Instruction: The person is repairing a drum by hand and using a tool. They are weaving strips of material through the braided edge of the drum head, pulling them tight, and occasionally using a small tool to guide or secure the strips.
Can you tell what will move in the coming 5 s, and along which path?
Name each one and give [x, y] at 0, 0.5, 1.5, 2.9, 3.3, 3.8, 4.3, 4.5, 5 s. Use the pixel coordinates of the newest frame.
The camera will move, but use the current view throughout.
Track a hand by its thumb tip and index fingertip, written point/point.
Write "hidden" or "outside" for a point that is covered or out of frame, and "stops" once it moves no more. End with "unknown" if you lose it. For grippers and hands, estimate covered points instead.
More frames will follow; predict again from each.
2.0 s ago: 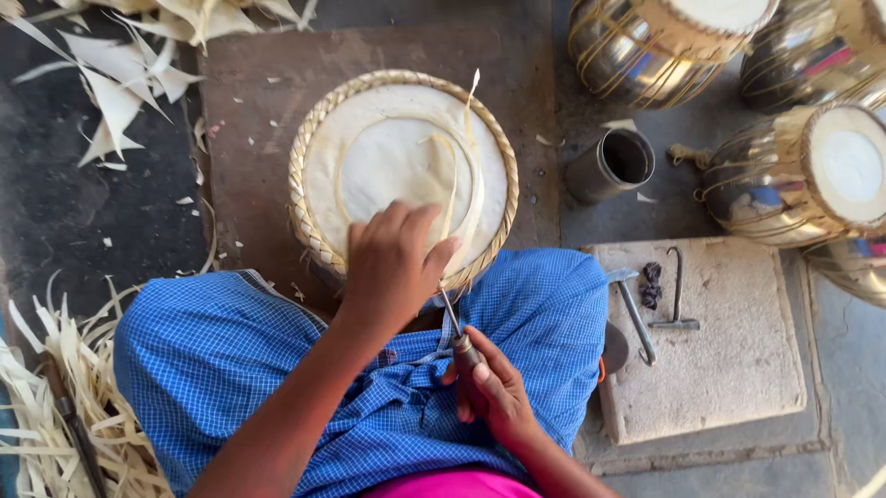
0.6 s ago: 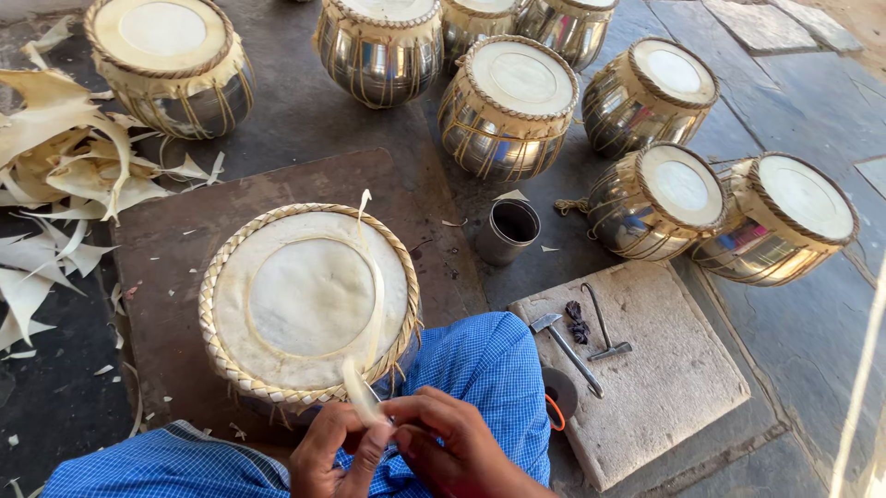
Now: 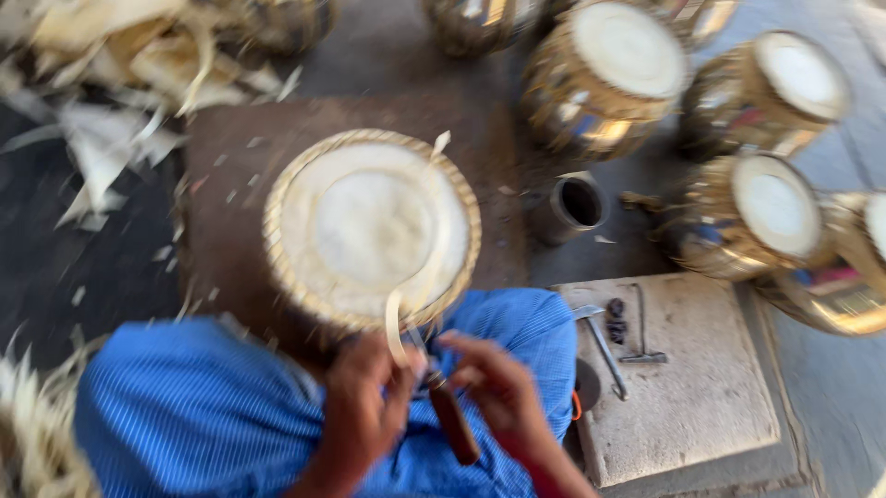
wooden-handled awl: [447, 409] [436, 393] [518, 402] [498, 482] [511, 487] [526, 299] [458, 280] [437, 280] [481, 368]
pale rawhide lacing strip: [395, 328] [383, 289] [389, 283] [451, 402] [440, 392] stops
left hand: [413, 356]/[405, 354] [396, 317]/[380, 310] [410, 320]/[395, 312] [410, 346]/[402, 317] [411, 349]/[405, 319] [416, 345]/[404, 327] [419, 352]/[406, 338] stops
right hand: [462, 377]/[453, 341] [428, 405]/[426, 359] [500, 429]/[485, 394] [461, 381]/[459, 399] outside/[519, 471] [629, 299]/[630, 265] [556, 323]/[569, 285] [539, 338]/[555, 299] [543, 438]/[540, 404]

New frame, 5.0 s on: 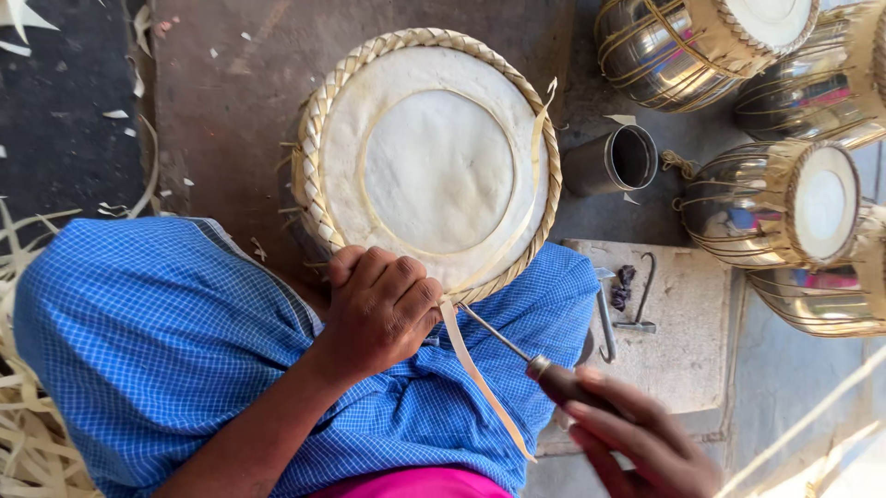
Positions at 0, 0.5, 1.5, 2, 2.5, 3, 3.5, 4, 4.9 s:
metal drum with braided hide head: [426, 169] [428, 166] [421, 178] [432, 183] [433, 186] [433, 186] [433, 186] [433, 178] [430, 168]
wooden-handled awl: [561, 385] [505, 396] [529, 452] [529, 452] [529, 452] [529, 452] [529, 452] [475, 379] [535, 425]
pale rawhide lacing strip: [534, 187] [534, 187] [559, 121] [523, 364] [505, 320] [524, 302] [518, 304] [497, 234] [490, 278]
left hand: [443, 304]/[436, 292] [443, 306]/[443, 290] [497, 234]/[490, 226] [473, 301]/[480, 294] [494, 346]/[492, 332] [526, 376]/[508, 352] [505, 376]/[502, 367] [438, 274]/[417, 267] [450, 284]/[443, 275]
right hand: [565, 424]/[576, 396] [495, 423]/[507, 366] [532, 338]/[500, 328] [491, 355]/[476, 352] [481, 375]/[474, 365] [496, 371]/[500, 354] [503, 357]/[515, 328] [441, 388]/[456, 330] [508, 432]/[497, 399]

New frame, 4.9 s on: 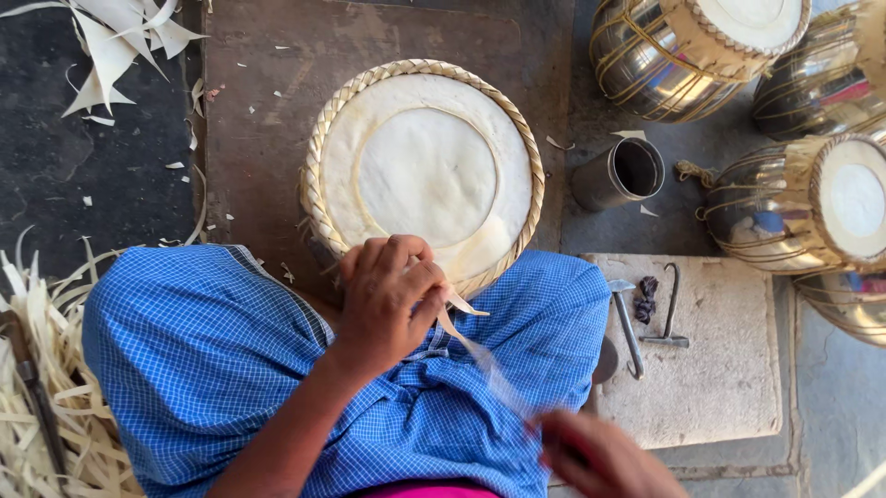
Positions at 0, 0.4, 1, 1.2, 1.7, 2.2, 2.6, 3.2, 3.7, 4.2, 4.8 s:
metal drum with braided hide head: [422, 183] [424, 186] [425, 183] [426, 183] [429, 184] [430, 192] [391, 166] [395, 194] [388, 191] [389, 191] [403, 206]
wooden-handled awl: [543, 429] [505, 466] [505, 466] [505, 466] [505, 466] [505, 466] [511, 388] [518, 272] [494, 251] [481, 246] [473, 267]
pale rawhide lacing strip: [464, 343] [464, 343] [464, 343] [464, 343] [464, 343] [478, 360] [470, 248] [363, 19] [381, 12] [387, 33] [446, 33]
pale rawhide lacing strip: [468, 270] [489, 277] [483, 342] [479, 330] [488, 347] [498, 354] [615, 140] [416, 84] [420, 49] [408, 45] [482, 112]
left hand: [450, 290]/[443, 281] [441, 294]/[437, 283] [430, 304]/[441, 266] [428, 303]/[434, 273] [425, 300]/[433, 270] [422, 304]/[438, 286] [382, 206]/[395, 180] [423, 126]/[396, 137] [460, 186]/[412, 141] [464, 180]/[416, 149] [471, 191]/[444, 172]
right hand: [523, 443]/[512, 410] [476, 325]/[475, 333] [512, 324]/[483, 329] [477, 328]/[474, 354] [487, 350]/[476, 369] [482, 350]/[464, 354] [508, 417]/[487, 411] [513, 304]/[524, 259] [492, 280]/[506, 223] [477, 271]/[495, 222] [468, 295]/[496, 235]

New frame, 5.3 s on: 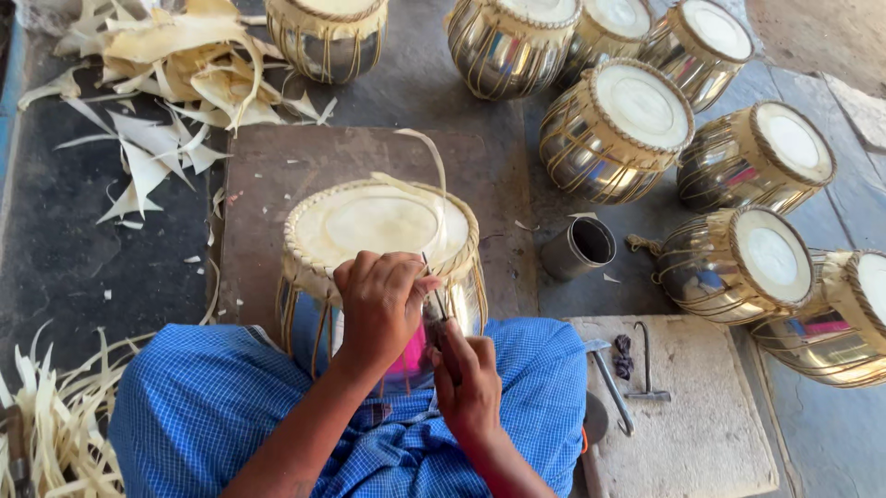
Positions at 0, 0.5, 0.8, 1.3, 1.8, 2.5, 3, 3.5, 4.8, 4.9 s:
metal drum with braided hide head: [382, 281] [403, 278] [401, 274] [399, 277] [398, 277] [401, 275] [400, 274] [399, 274] [389, 268] [389, 265]
wooden-handled awl: [444, 332] [445, 379] [445, 379] [445, 379] [445, 379] [445, 379] [445, 379] [445, 379] [440, 330] [471, 391]
pale rawhide lacing strip: [439, 173] [497, 314] [464, 355] [406, 287] [409, 278] [414, 286] [419, 289] [414, 287] [416, 265] [422, 286]
pale rawhide lacing strip: [415, 198] [415, 198] [415, 198] [415, 198] [415, 198] [415, 198] [522, 263] [541, 382] [462, 187] [462, 187]
left hand: [441, 279]/[422, 262] [434, 313]/[441, 303] [430, 310]/[430, 300] [442, 320]/[430, 297] [429, 303]/[425, 294] [443, 311]/[433, 300] [444, 316]/[434, 308] [433, 312]/[417, 310] [416, 259]/[406, 245] [416, 256]/[407, 244]
right hand: [434, 358]/[451, 322] [484, 315]/[447, 344] [489, 383]/[471, 386] [446, 312]/[441, 302] [459, 294]/[452, 274] [456, 310]/[455, 300] [458, 368]/[484, 344] [473, 402]/[511, 368] [439, 375]/[445, 319] [465, 425]/[468, 368]

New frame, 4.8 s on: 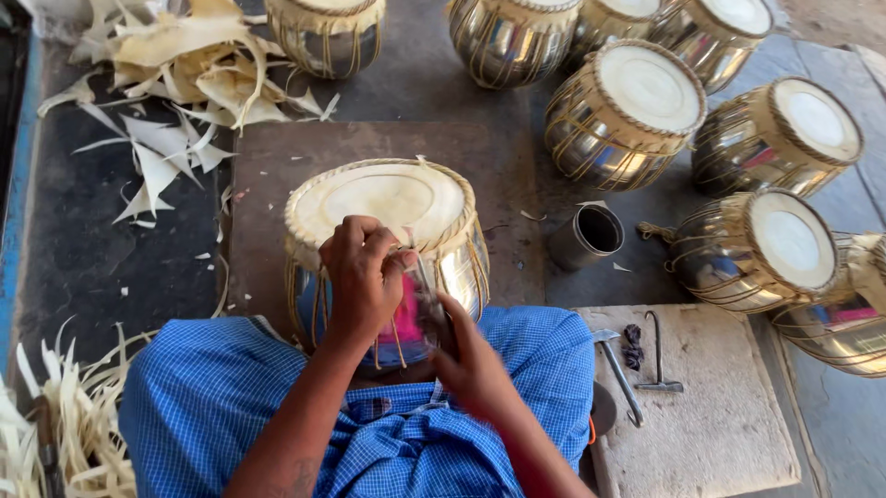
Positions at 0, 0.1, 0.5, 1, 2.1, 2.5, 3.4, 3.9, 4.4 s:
metal drum with braided hide head: [386, 260] [386, 257] [399, 266] [398, 258] [394, 253] [384, 245] [383, 239] [374, 248] [384, 268]
wooden-handled awl: [438, 321] [469, 381] outside outside [522, 381] [480, 314] [462, 312] [436, 324] [437, 344]
pale rawhide lacing strip: [411, 256] [417, 275] [456, 321] [466, 315] [436, 388] stops
pale rawhide lacing strip: [443, 187] [443, 187] [443, 187] [443, 187] [430, 200] [411, 182] [414, 184] [397, 194] [440, 226]
left hand: [414, 251]/[402, 237] [413, 247]/[403, 235] [434, 308]/[429, 293] [431, 324]/[431, 299] [420, 251]/[407, 243] [432, 267]/[394, 226] [429, 261]/[394, 232] [419, 266]/[386, 240] [420, 300]/[414, 297]
right hand: [440, 366]/[446, 310] [467, 415]/[469, 358] [477, 383]/[481, 371] [495, 351]/[515, 355] [523, 420]/[520, 372] [481, 344]/[485, 300] [485, 326]/[463, 304] [449, 344]/[442, 312] [432, 376]/[449, 326]

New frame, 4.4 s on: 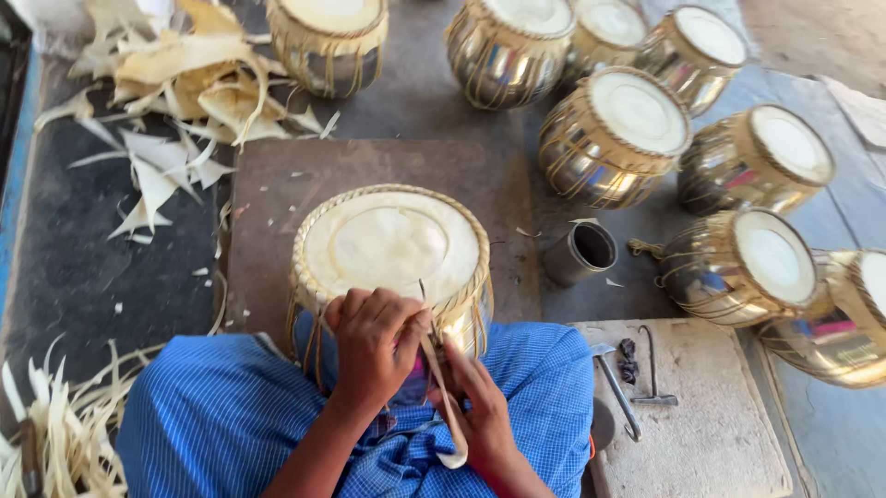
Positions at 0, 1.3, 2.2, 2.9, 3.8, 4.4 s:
metal drum with braided hide head: [390, 284] [398, 286] [403, 281] [403, 279] [405, 282] [386, 259]
wooden-handled awl: [443, 360] [449, 383] [449, 383] [449, 383] [449, 383] [455, 406]
pale rawhide lacing strip: [446, 242] [536, 372] [494, 317] [442, 271] [452, 278] [398, 199]
left hand: [427, 315]/[420, 312] [415, 319]/[401, 311] [441, 350]/[444, 331] [436, 323]/[426, 315] [443, 336]/[441, 307] [403, 239]/[400, 221]
right hand: [436, 392]/[452, 342] [597, 410]/[580, 411] [460, 348]/[469, 321] [460, 329]/[462, 307] [439, 396]/[456, 363] [461, 410]/[448, 380]

